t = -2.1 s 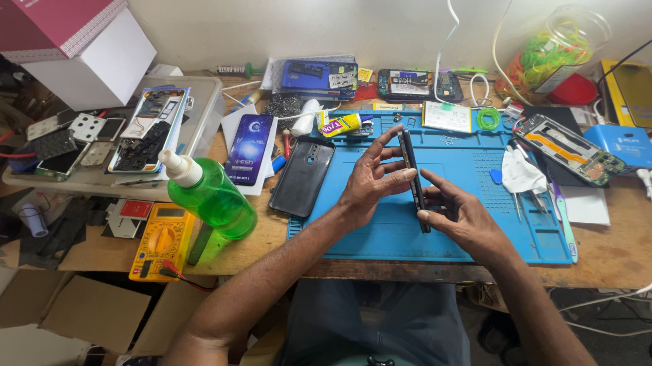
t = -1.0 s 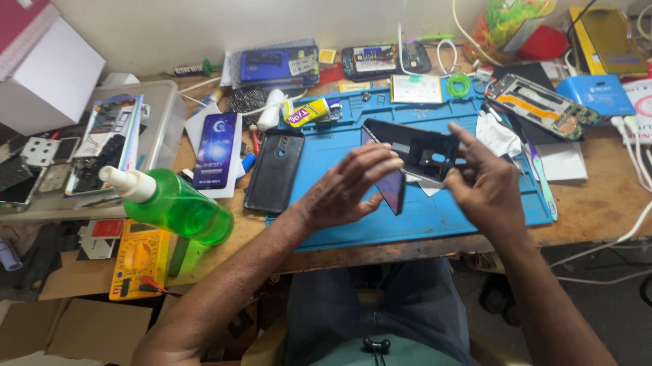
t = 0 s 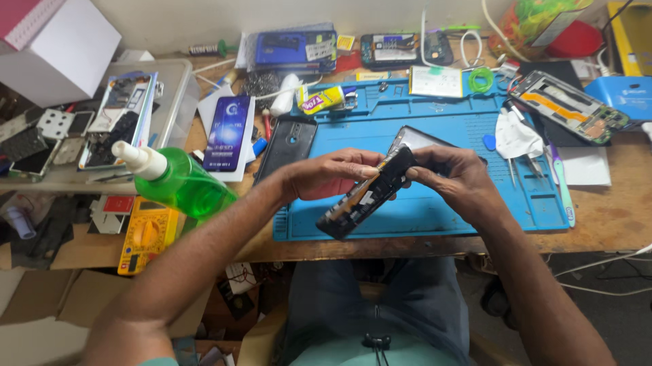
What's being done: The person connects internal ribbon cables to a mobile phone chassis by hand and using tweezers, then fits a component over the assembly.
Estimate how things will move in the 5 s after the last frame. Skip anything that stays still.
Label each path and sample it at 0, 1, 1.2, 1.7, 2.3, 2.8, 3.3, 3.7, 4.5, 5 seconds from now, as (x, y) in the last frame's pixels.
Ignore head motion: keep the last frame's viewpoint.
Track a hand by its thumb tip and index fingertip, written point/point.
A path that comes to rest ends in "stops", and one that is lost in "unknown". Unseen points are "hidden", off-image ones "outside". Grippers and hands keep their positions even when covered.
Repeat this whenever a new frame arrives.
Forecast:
black phone chassis with screen: (367, 193) (379, 190) (382, 191) (385, 194) (384, 193) (384, 194) (383, 188) (394, 189) stops
dark phone back cover: (423, 142) (423, 142) (423, 142) (423, 142) (423, 142) (423, 142) (423, 142) (423, 142) (397, 154) (384, 154)
left hand: (374, 172)/(401, 176) (367, 191)/(387, 171) (367, 190)/(387, 174) (361, 195)/(389, 185) (363, 203)/(393, 188) (360, 205)/(392, 189) (351, 187)/(388, 173) (351, 187)/(391, 183) (349, 188)/(386, 183) (344, 184)/(387, 181)
right hand: (407, 173)/(400, 162) (417, 180)/(414, 167) (414, 177)/(409, 172) (406, 189)/(406, 188) (408, 193)/(407, 190) (408, 193)/(407, 191) (487, 157)/(486, 144) (528, 193)/(528, 180) (444, 178)/(444, 170) (525, 138)/(526, 130)

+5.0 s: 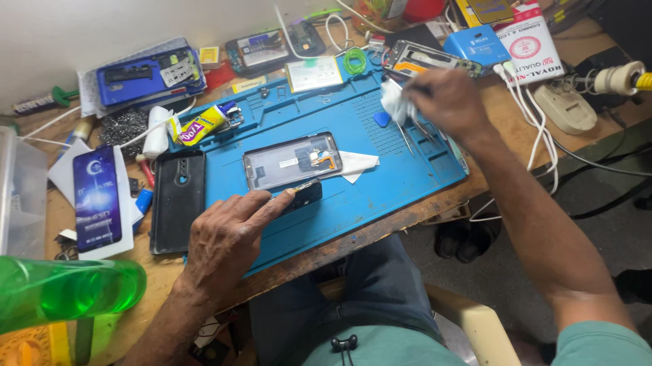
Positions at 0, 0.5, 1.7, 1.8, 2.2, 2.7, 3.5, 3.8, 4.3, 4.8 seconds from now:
black phone chassis with screen: (298, 197) (291, 195) (273, 205) (273, 205) (273, 204) (272, 204) (268, 206) (266, 207) (270, 205) (272, 205)
long flat metal tweezers: (425, 132) (406, 101) (361, 149) (356, 154) (355, 166) (356, 164) (351, 183) (352, 197) (360, 183) (361, 186)
crumpled white cloth: (395, 102) (322, 107) stops
left hand: (248, 213)/(291, 191) (247, 206)/(284, 187) (252, 209)/(267, 186) (255, 209)/(260, 185) (256, 208)/(254, 184) (255, 209)/(252, 183) (252, 208)/(244, 182) (250, 210)/(238, 179) (254, 210)/(243, 183) (252, 208)/(245, 182)
right hand: (403, 94)/(401, 86) (428, 127)/(426, 99) (312, 172)/(313, 155) (307, 175)/(308, 159) (304, 182)/(304, 168) (304, 180)/(304, 168) (298, 188)/(297, 175) (296, 191)/(298, 179) (305, 185)/(305, 174) (305, 187)/(305, 175)

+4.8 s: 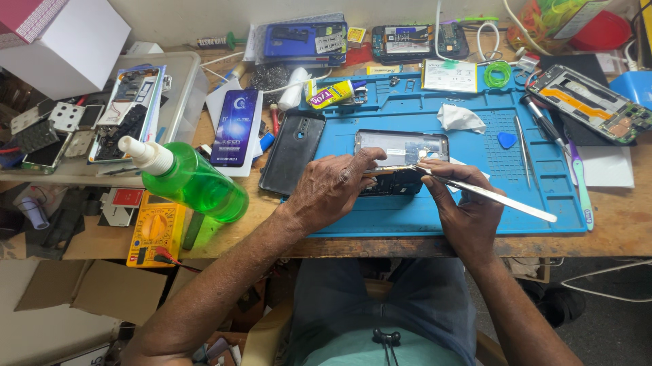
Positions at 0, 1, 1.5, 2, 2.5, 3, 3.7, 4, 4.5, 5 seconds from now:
black phone chassis with screen: (389, 183) (389, 183) (389, 183) (386, 183) (383, 184) (376, 195) (361, 211) stops
dark phone back cover: (402, 148) (402, 148) (402, 148) (402, 148) (402, 148) (402, 148) (413, 149) (444, 121) (395, 134) (397, 104)
long flat metal tweezers: (491, 196) (473, 215) (471, 215) (462, 229) (454, 234) (532, 157) (517, 142) stops
folded white wipe: (467, 169) (467, 169) (467, 169) (467, 169) (467, 169) (467, 169) (453, 178) (479, 158) (425, 138) (425, 138)
left hand: (370, 180)/(379, 154) (370, 181)/(381, 156) (370, 180)/(379, 157) (373, 179)/(385, 159) (366, 178)/(394, 167) (363, 192)/(376, 169) (364, 196)/(368, 183) (365, 234)/(366, 182) (383, 107)/(418, 122) (393, 99)/(404, 106)
right hand: (426, 180)/(433, 169) (419, 187)/(423, 175) (418, 188)/(422, 177) (412, 190)/(416, 180) (408, 191)/(413, 183) (527, 189)/(540, 170) (462, 178)/(466, 171) (493, 157)/(495, 153) (447, 123)/(441, 115) (413, 105)/(410, 108)

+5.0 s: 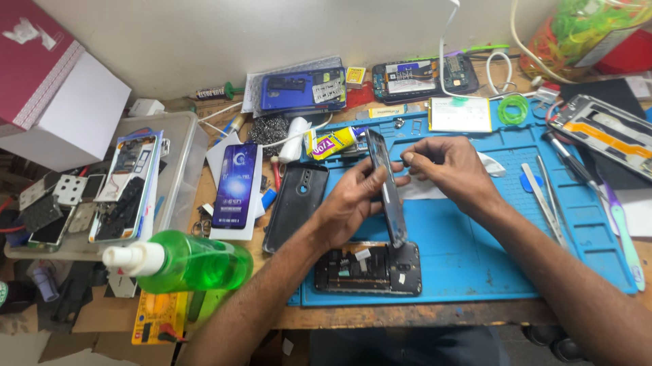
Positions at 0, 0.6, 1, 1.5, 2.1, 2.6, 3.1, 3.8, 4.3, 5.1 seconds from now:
dark phone back cover: (386, 188) (390, 179) (391, 177) (391, 179) (390, 181) (389, 172) (359, 168) (361, 177) (361, 179) (390, 189)
green and purple toothbrush: (622, 232) (622, 232) (622, 232) (622, 232) (622, 232) (622, 232) (623, 236) (625, 244) (615, 230) (591, 196)
left hand: (382, 170)/(398, 163) (390, 185)/(393, 157) (396, 189)/(393, 157) (396, 189)/(393, 156) (397, 191)/(393, 157) (385, 183)/(395, 160) (342, 148)/(379, 156) (335, 148)/(377, 149) (351, 156)/(389, 158) (394, 194)/(397, 163)
right hand: (408, 159)/(406, 158) (401, 162)/(401, 163) (402, 162)/(400, 164) (403, 164)/(404, 166) (403, 165)/(402, 167) (544, 139)/(544, 131) (565, 177)/(565, 162) (609, 206)/(606, 194) (576, 166)/(597, 178) (478, 189)/(462, 179)

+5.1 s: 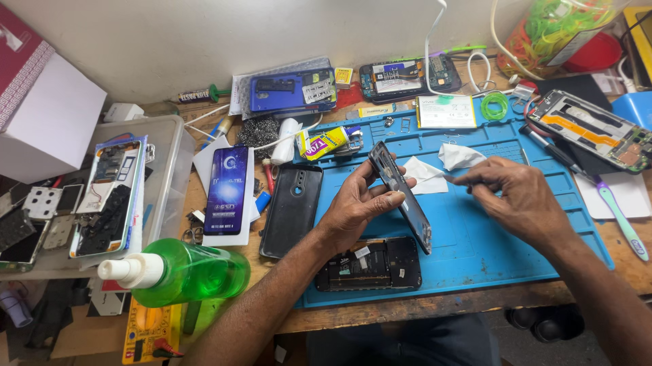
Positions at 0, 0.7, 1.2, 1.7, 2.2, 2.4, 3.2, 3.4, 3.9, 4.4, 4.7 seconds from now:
dark phone back cover: (401, 196) (405, 197) (401, 191) (394, 212) (399, 208) stops
small thin blade: (452, 181) hidden hidden (409, 156) (414, 169) (405, 175) (397, 175) stops
left hand: (398, 199)/(397, 166) (401, 199)/(397, 160) (394, 194)/(394, 163) (379, 186)/(376, 157) (379, 181)/(379, 159) stops
right hand: (474, 189)/(458, 180) (404, 171)/(405, 170) (403, 166)/(406, 168) (411, 174)/(411, 163) (419, 167)/(417, 164) (410, 172)/(409, 170) (402, 173)/(407, 175) stops

